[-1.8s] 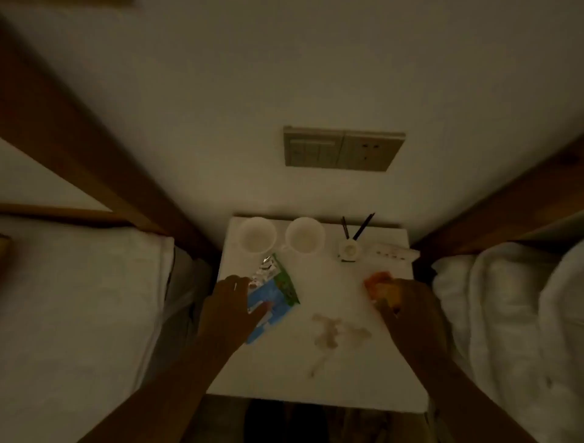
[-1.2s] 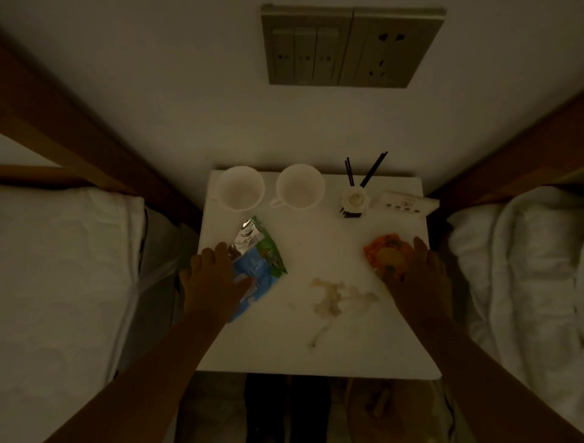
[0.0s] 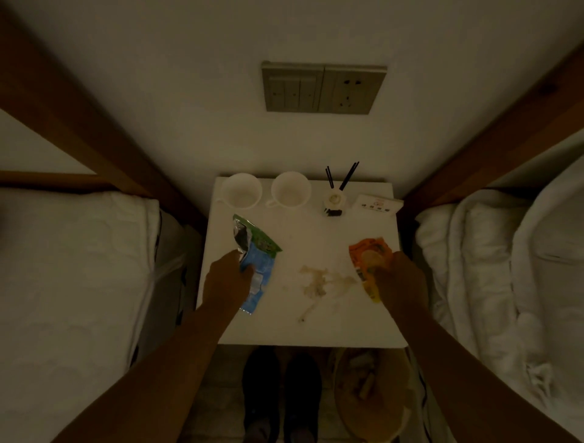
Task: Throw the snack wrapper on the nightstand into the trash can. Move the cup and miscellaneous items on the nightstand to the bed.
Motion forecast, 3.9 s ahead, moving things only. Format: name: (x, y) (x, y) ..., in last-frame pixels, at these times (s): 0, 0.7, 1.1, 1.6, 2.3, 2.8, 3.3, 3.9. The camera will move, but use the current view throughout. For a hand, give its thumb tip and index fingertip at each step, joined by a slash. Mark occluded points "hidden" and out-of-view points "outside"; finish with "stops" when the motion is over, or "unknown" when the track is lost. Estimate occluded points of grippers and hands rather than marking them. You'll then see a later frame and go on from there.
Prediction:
blue and green snack wrapper: (255, 261) (350, 364) (375, 390) (373, 375) hidden hidden hidden hidden
orange snack wrapper: (373, 264) (402, 378) (397, 413) (380, 391) hidden hidden hidden hidden
white cup: (241, 192) (241, 192) (241, 192) (241, 192) (241, 192) (241, 192) (241, 192) (235, 202)
white cup: (291, 190) (291, 190) (291, 190) (291, 190) (291, 190) (291, 190) (291, 190) (276, 206)
left hand: (252, 263)/(244, 261) (339, 367)/(336, 379) (367, 395)/(365, 412) (378, 393)/(368, 396) (351, 345)/(349, 354) (258, 265)/(253, 256) (259, 212)/(230, 166) (251, 216)/(225, 181)
right hand: (376, 263)/(383, 268) (410, 377)/(403, 368) (404, 403)/(410, 401) (383, 396)/(384, 394) (379, 349)/(376, 350) (292, 264)/(300, 250) (268, 211)/(287, 165) (264, 224)/(279, 182)

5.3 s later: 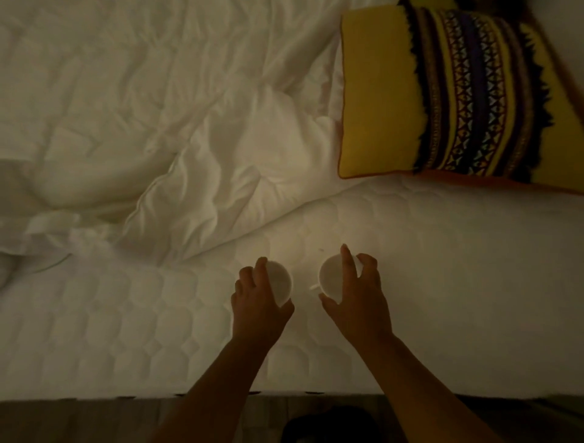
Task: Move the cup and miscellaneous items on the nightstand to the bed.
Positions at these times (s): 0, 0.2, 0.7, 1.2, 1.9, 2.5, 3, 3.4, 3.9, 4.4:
reed diffuser with white flower: outside outside outside outside outside outside outside (436, 282) (406, 283) (411, 287)
small white sign: outside outside outside outside outside outside outside (484, 281) (463, 276) (474, 278)
left hand: (294, 303)/(264, 258) (299, 300)/(262, 250) (374, 348)/(362, 307) outside outside outside outside/(551, 352) (437, 296)/(438, 273) (411, 294)/(398, 258) (464, 375)/(432, 326)
right hand: (317, 294)/(349, 245) (315, 297)/(353, 244) (430, 368)/(470, 334) outside outside outside outside (486, 283)/(490, 272) (462, 284)/(471, 260) (553, 405)/(572, 383)

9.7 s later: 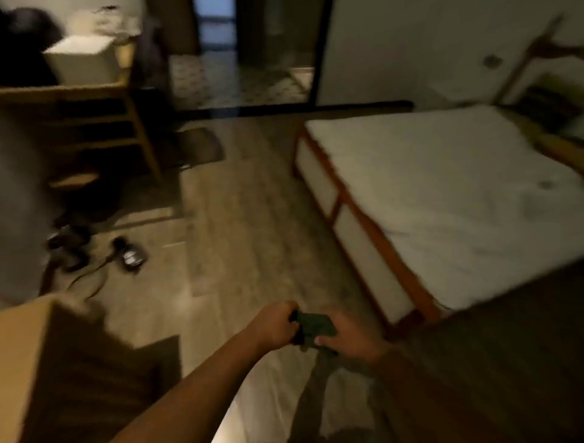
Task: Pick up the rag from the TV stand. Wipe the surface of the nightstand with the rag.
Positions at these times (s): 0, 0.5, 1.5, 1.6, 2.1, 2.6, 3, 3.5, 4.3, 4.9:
dark green rag: (313, 329) outside outside outside outside outside outside outside outside outside
left hand: (293, 325)/(297, 325) (577, 353)/(569, 343) outside outside outside outside outside outside outside outside
right hand: (316, 343)/(319, 326) outside outside outside outside outside outside outside outside outside

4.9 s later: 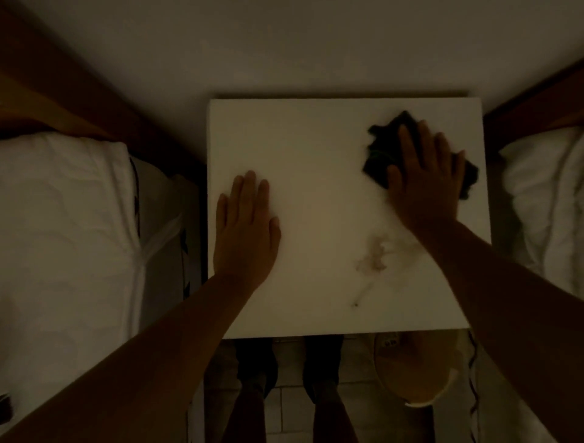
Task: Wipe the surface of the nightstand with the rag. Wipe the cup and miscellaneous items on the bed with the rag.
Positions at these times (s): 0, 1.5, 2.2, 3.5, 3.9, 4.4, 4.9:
dark green rag: (415, 160) (342, 272) (464, 230) (259, 330) (248, 318) (135, 375) outside
left hand: (271, 216)/(260, 182) (275, 217)/(261, 183) (280, 221)/(262, 182) (254, 247)/(256, 221) (233, 322)/(231, 291) (123, 376)/(114, 369) outside
right hand: (392, 166)/(406, 131) (320, 285)/(321, 246) (455, 244)/(476, 213) (244, 341)/(240, 303) (265, 327)/(267, 297) (160, 360)/(162, 345) outside

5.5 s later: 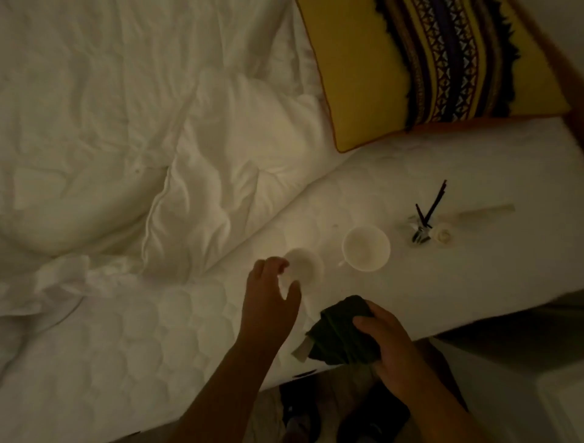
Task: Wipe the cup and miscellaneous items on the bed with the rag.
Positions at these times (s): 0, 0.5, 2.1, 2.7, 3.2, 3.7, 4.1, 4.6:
white cup: (301, 269) (296, 260) hidden (311, 322) (276, 316) (285, 268) (288, 269) (293, 269)
dark green rag: (344, 332) (333, 311) (301, 288) (360, 316) (304, 313) (323, 319) (359, 313) (412, 310)
left hand: (299, 282)/(291, 262) (320, 269)/(295, 237) (287, 244)/(299, 267) (330, 304)/(336, 269) (293, 260)/(301, 277) (309, 284)/(290, 242) (328, 260)/(307, 232) (386, 265)/(373, 220)
right hand: (350, 317)/(337, 307) (327, 315)/(341, 284) (282, 304)/(290, 276) (327, 283)/(317, 282) (285, 309)/(303, 288) (312, 314)/(325, 301) (352, 304)/(362, 293) (403, 298)/(415, 289)

